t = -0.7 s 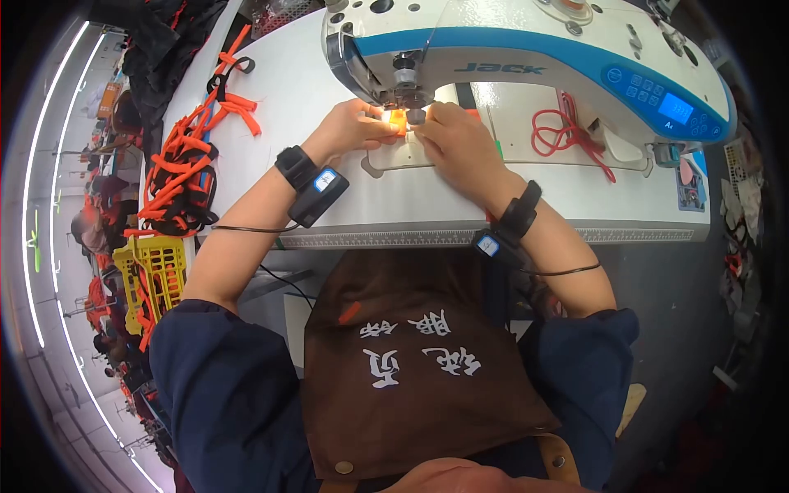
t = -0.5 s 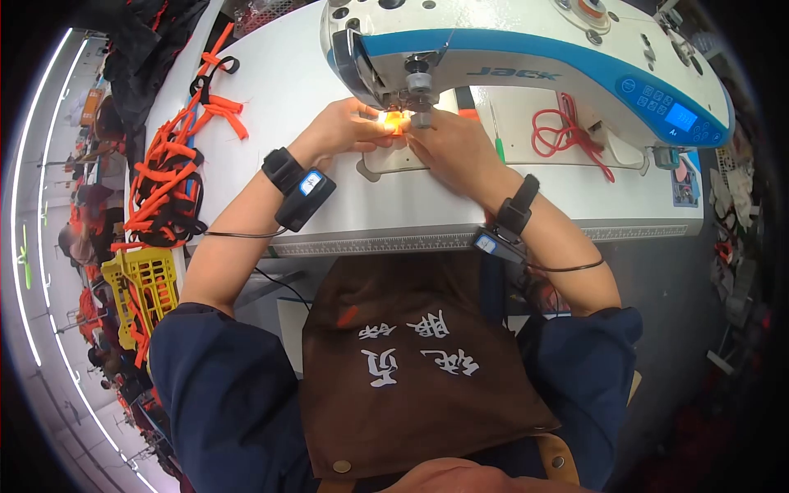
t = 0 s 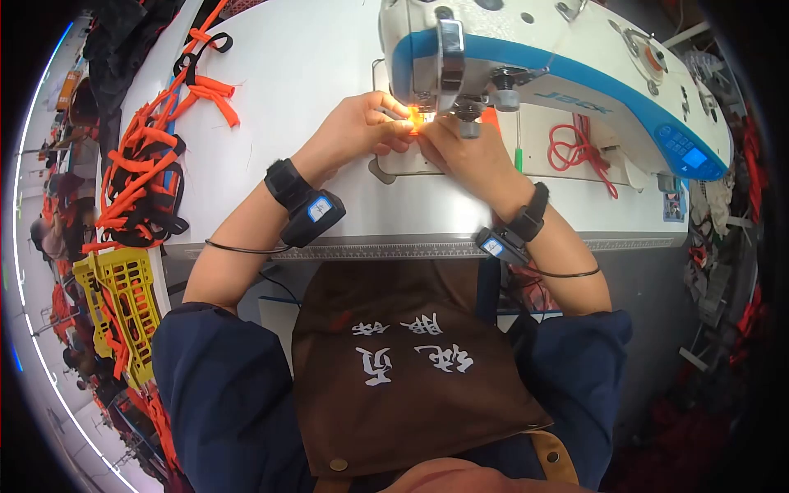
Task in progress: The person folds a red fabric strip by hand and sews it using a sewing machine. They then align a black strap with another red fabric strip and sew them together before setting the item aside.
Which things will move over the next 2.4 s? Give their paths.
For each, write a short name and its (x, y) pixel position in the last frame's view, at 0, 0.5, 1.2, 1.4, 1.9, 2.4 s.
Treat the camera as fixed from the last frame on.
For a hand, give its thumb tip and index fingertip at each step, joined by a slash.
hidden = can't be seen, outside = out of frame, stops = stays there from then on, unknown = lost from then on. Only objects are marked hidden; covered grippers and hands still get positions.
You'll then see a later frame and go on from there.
left hand: (412, 131)/(403, 123) (410, 130)/(398, 117) (401, 127)/(393, 112) (401, 127)/(389, 111) (398, 134)/(396, 119) (406, 140)/(412, 130)

